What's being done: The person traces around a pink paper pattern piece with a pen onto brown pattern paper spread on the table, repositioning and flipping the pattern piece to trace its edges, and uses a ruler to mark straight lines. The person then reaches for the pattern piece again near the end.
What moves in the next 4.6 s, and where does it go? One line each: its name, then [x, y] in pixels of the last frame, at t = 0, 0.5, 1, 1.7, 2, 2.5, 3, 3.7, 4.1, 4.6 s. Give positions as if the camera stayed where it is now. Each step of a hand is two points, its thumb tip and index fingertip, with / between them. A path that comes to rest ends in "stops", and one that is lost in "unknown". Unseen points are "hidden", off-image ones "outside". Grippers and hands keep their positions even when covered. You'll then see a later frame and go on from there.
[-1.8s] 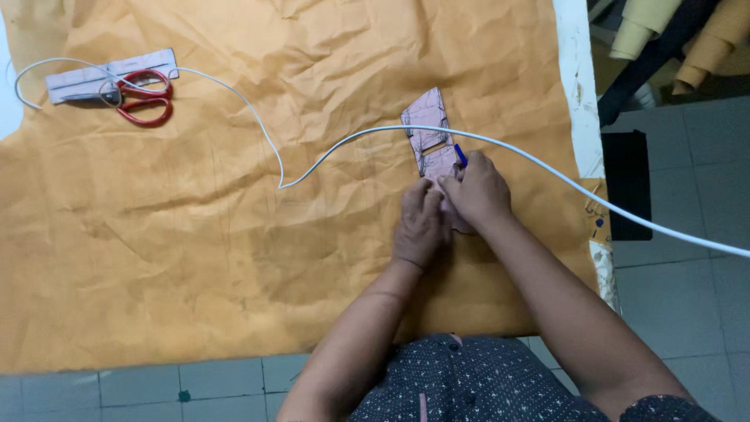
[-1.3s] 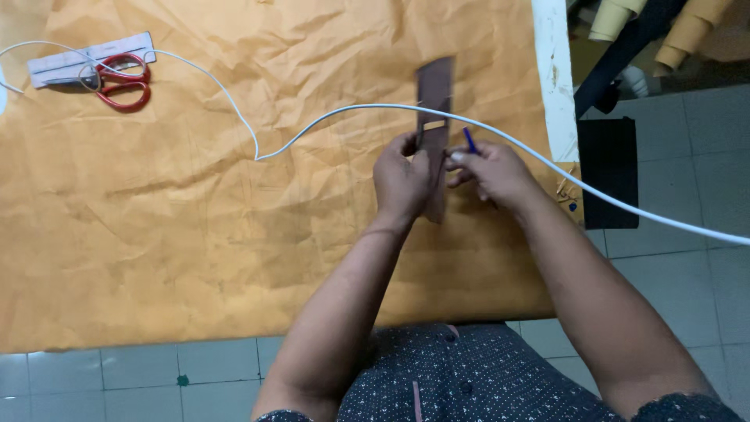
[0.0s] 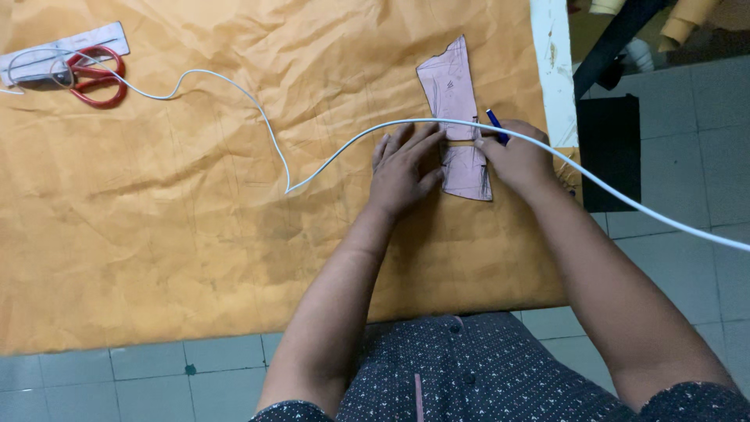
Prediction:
blue pen: [497, 125] [507, 128] [502, 133] [503, 136] [504, 135] [505, 136] [503, 137] [505, 139] [512, 119] [447, 153]
left hand: [440, 176]/[441, 131] [442, 182]/[442, 133] [439, 179]/[442, 134] [440, 178]/[445, 135] [441, 180]/[446, 135] [441, 177]/[447, 135] [442, 177]/[446, 134] [445, 188]/[448, 138] [446, 175]/[454, 148] [501, 194]/[506, 167]
right hand: [478, 141]/[484, 133] [481, 149]/[488, 139] [479, 153]/[485, 139] [480, 149]/[482, 137] [481, 149]/[485, 137] [482, 150]/[486, 138] [482, 152]/[486, 138] [484, 153]/[490, 145] [493, 128]/[497, 125] [433, 167]/[444, 163]

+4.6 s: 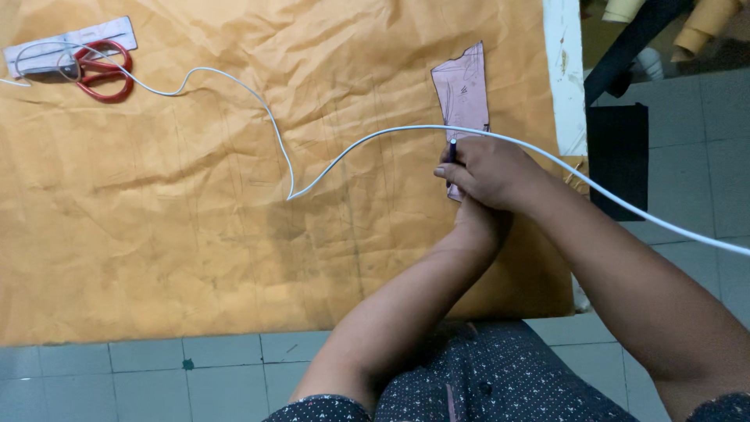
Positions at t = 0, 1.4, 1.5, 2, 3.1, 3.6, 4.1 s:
pink paper pattern piece with a slot: [466, 118] [458, 69] [457, 62] [456, 112] [468, 118] stops
blue pen: [451, 158] [455, 92] [449, 86] [442, 35] [510, 43] [517, 118] [521, 177]
left hand: [502, 200]/[508, 173] [483, 161]/[475, 117] [481, 171]/[475, 125] [475, 159]/[470, 108] [472, 157]/[470, 112] [462, 161]/[466, 114] [460, 161]/[465, 116]
right hand: [437, 172]/[448, 168] [443, 106]/[448, 104] [439, 101]/[449, 98] [428, 43]/[437, 42] [496, 45]/[504, 41] [498, 122]/[506, 114] [505, 176]/[509, 172]

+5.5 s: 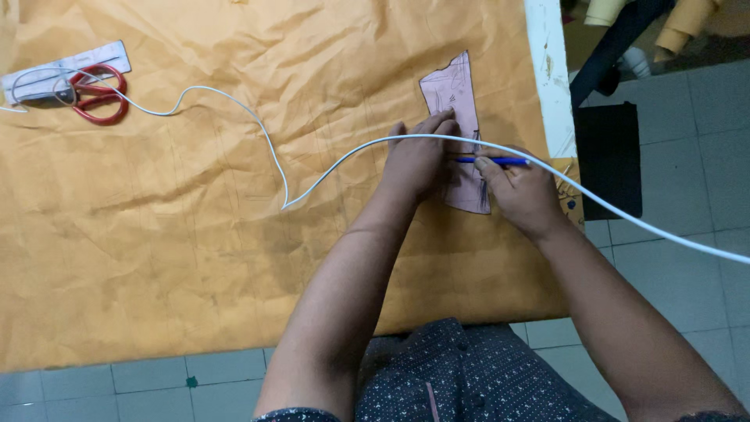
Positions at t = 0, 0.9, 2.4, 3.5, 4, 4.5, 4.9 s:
pink paper pattern piece with a slot: [462, 131] [461, 132] [506, 128] [503, 121] [503, 118] stops
blue pen: [493, 161] [499, 166] [555, 156] [565, 154] stops
left hand: [447, 158]/[455, 127] [450, 171]/[454, 134] [483, 180]/[478, 121] [483, 174]/[477, 115] [482, 170]/[478, 114] stops
right hand: [479, 164]/[479, 157] [484, 165]/[487, 162] [530, 168]/[536, 160] [543, 139]/[529, 139] [544, 141]/[531, 140] [540, 141]/[527, 138] [542, 139]/[527, 133]

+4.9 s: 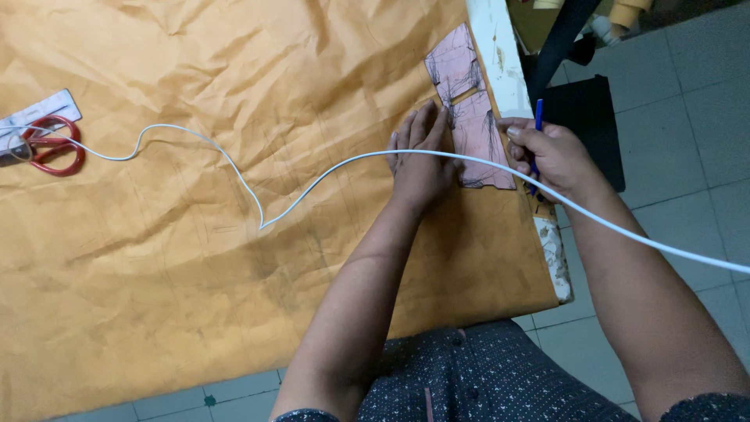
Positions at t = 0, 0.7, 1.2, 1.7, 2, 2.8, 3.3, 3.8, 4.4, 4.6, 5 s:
pink paper pattern piece with a slot: [470, 110] [472, 111] [471, 114] [470, 114] [464, 110] [466, 108] [454, 110] [448, 108] [467, 111] stops
blue pen: [536, 144] [539, 145] [535, 147] [535, 145] [495, 109] [479, 116] [457, 70] [438, 57] [491, 6] [497, 17] [498, 56]
left hand: [457, 166]/[443, 110] [460, 169]/[445, 111] [459, 165]/[465, 132] [462, 166]/[467, 142] [512, 187]/[501, 153] [514, 188]/[512, 158] [500, 165]/[497, 139] [492, 131]/[487, 92] [481, 131]/[465, 85] [481, 133]/[465, 81] [481, 124]/[470, 91]
right hand: [513, 131]/[498, 126] [515, 134]/[501, 129] [509, 138]/[497, 132] [514, 134]/[501, 129] [477, 115]/[484, 113] [459, 128]/[468, 118] [444, 86]/[448, 83] [428, 67]/[437, 62] [476, 13]/[483, 10] [480, 26]/[487, 23] [483, 63]/[487, 60]

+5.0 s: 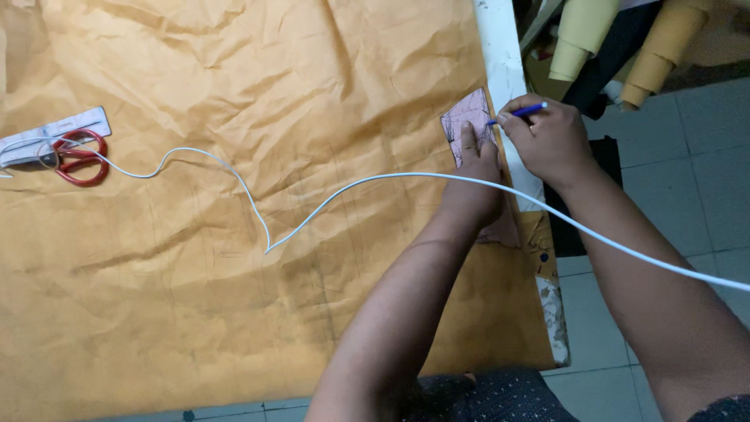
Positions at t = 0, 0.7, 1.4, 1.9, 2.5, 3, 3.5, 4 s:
blue pen: [518, 113] [535, 162] [555, 256] [541, 255] [543, 249] [512, 264] [539, 261] [508, 261]
left hand: [496, 171]/[488, 139] [496, 177]/[479, 144] [494, 189]/[480, 144] [498, 193]/[484, 145] [503, 199]/[485, 144] [492, 193]/[483, 148] [490, 198]/[480, 146] [491, 184]/[480, 143]
right hand: [503, 117]/[507, 114] [516, 164]/[521, 160] [542, 257]/[545, 252] [523, 261]/[525, 250] [530, 251]/[529, 240] [497, 268]/[495, 252] [528, 266]/[527, 257] [492, 264]/[491, 247]

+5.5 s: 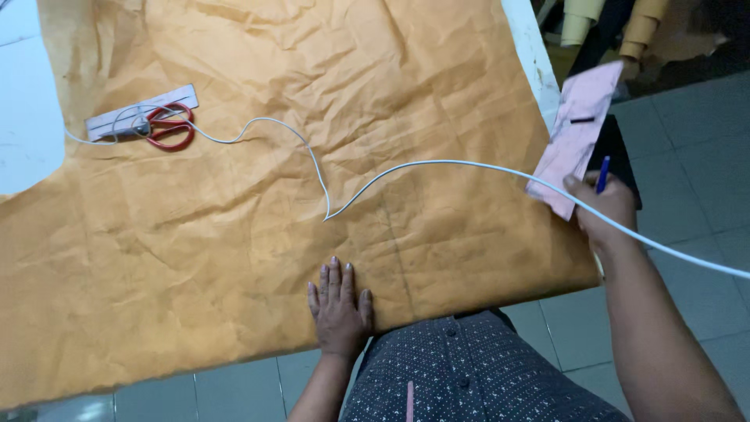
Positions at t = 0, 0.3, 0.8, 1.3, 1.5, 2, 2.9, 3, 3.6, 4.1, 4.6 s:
pink paper pattern piece with a slot: [575, 138] [501, 206] [503, 196] [510, 186] [491, 211] [327, 277] [331, 273] [334, 273] [353, 239] [359, 243] [363, 249]
blue pen: [602, 176] [548, 233] [547, 216] [545, 208] [533, 229] [373, 275] [375, 271] [379, 273] [396, 236] [402, 241] [405, 249]
left hand: [366, 292]/[345, 266] [369, 288]/[348, 259] [371, 275]/[345, 248] [367, 273]/[344, 243] [323, 289]/[306, 271] [202, 301]/[177, 283] [214, 314]/[188, 291] [217, 315]/[190, 292] [202, 289]/[174, 272] [202, 296]/[173, 279] [202, 290]/[178, 269]
right hand: [569, 181]/[577, 185] [518, 238]/[522, 239] [517, 221]/[524, 229] [520, 213]/[529, 224] [513, 243]/[524, 252] [360, 284]/[366, 276] [366, 281]/[370, 267] [371, 282]/[374, 268] [384, 249]/[392, 238] [392, 255]/[398, 247] [398, 260]/[402, 251]

